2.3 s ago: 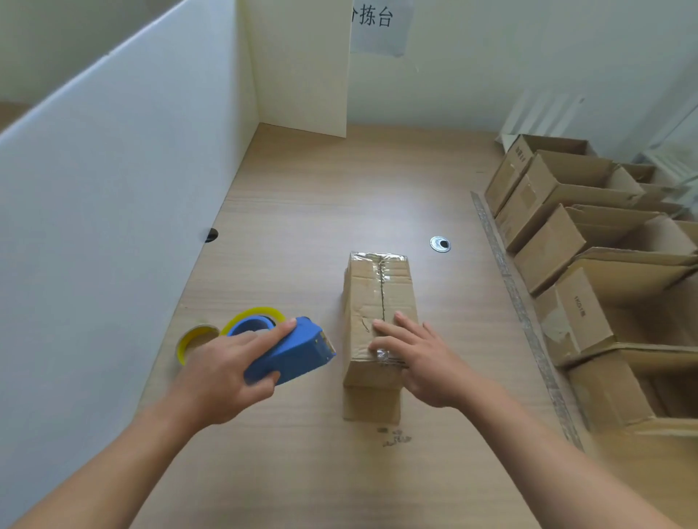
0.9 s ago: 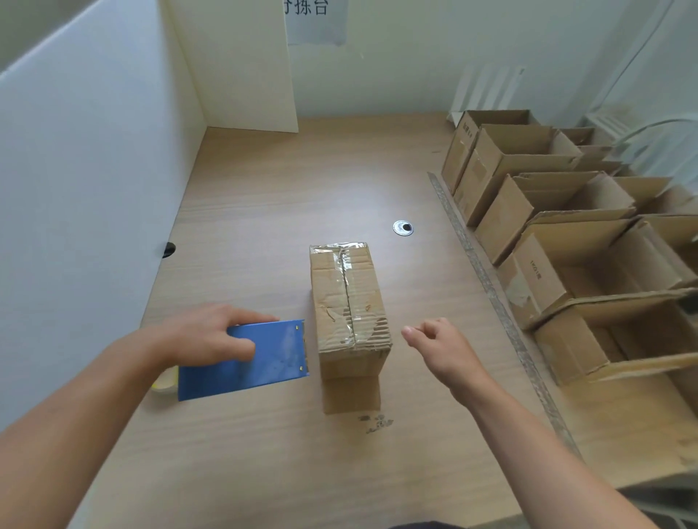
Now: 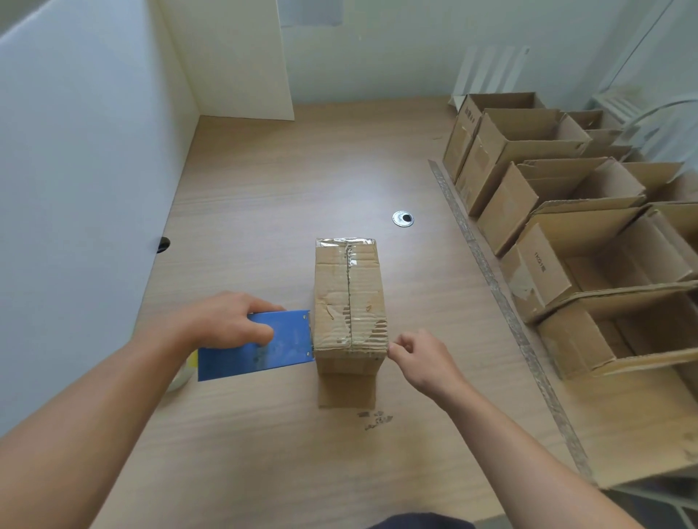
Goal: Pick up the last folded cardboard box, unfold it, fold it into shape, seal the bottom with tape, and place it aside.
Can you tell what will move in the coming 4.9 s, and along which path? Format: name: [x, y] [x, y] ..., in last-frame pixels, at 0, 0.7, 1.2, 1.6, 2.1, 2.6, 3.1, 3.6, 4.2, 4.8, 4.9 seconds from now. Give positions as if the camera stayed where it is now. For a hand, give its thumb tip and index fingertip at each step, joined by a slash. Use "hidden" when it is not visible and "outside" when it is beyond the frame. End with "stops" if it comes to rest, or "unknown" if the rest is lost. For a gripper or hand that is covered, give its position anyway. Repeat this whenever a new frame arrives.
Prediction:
small cardboard box with white labels: [349, 314] [336, 305] [337, 301] [338, 294] [339, 307] [340, 308] [351, 339] [389, 342] [406, 359] [420, 378] [418, 370]
blue tape dispenser: [251, 346] [264, 351] [243, 374] [282, 339] [250, 365] [239, 379] [220, 384] stops
left hand: [262, 335]/[293, 315] [269, 341]/[303, 319] [231, 363]/[260, 320] [277, 339]/[278, 292] [259, 370]/[241, 328] [252, 388]/[240, 343] [303, 306]/[291, 278] [325, 325]/[325, 309] [377, 343]/[335, 326] [365, 372]/[357, 349] [367, 376]/[360, 351]
right hand: [390, 344]/[399, 362] [361, 342]/[347, 291] [332, 340]/[328, 310] [327, 341]/[324, 304] [313, 341]/[318, 296] [315, 336]/[316, 310] [389, 379]/[357, 356] [433, 348]/[463, 312] [437, 337]/[457, 321] [473, 338]/[470, 314] [481, 342]/[482, 317]

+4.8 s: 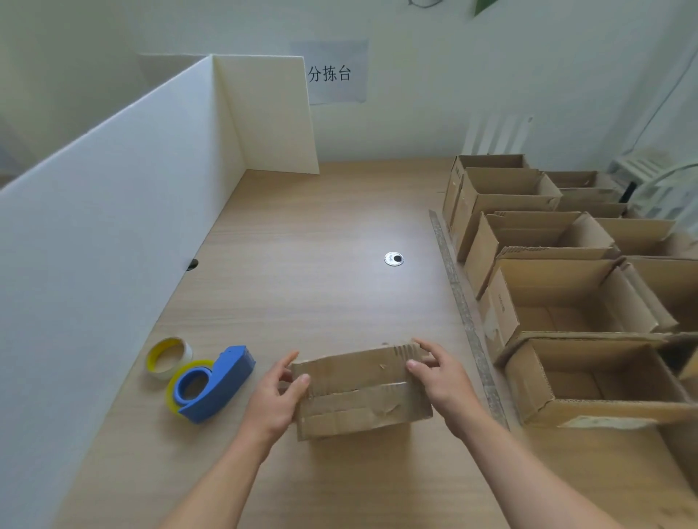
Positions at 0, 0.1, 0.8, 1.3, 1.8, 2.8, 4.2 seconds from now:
small cardboard box with white labels: [360, 390] [356, 381] [345, 369] [358, 393] [370, 361] [379, 325] [359, 371]
left hand: [306, 374]/[302, 353] [305, 376]/[302, 353] [289, 384]/[285, 354] [304, 384]/[312, 358] [316, 350]/[300, 321] [326, 335]/[318, 296] [302, 373]/[301, 361]
right hand: [410, 359]/[410, 337] [413, 362]/[413, 337] [412, 383]/[404, 350] [411, 384]/[409, 346] [424, 314]/[432, 312] [448, 296]/[432, 302] [425, 341]/[418, 337]

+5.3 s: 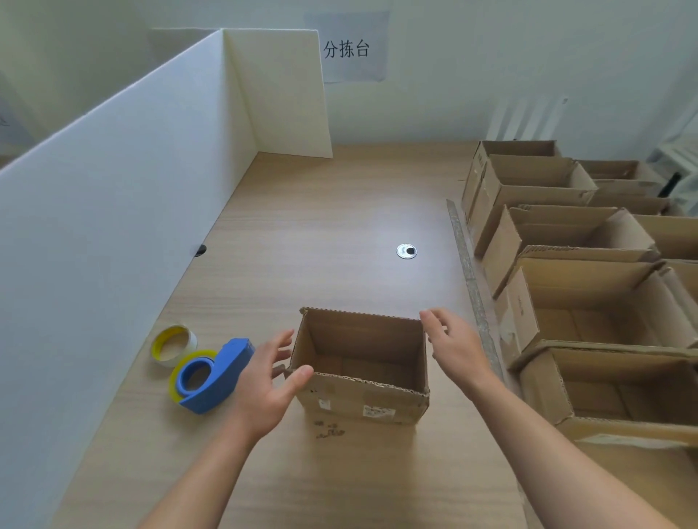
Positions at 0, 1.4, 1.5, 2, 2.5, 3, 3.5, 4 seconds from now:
small cardboard box with white labels: [362, 368] [413, 410] [416, 430] outside outside outside [659, 486] [662, 482]
left hand: [310, 368]/[297, 332] [351, 422]/[340, 396] [353, 439]/[341, 410] outside/[394, 501] outside/[512, 489] [571, 514]/[550, 453] [584, 520]/[552, 470] [568, 524]/[537, 463]
right hand: [424, 311]/[416, 320] [451, 470]/[491, 403] [460, 503]/[505, 421] outside outside outside outside outside

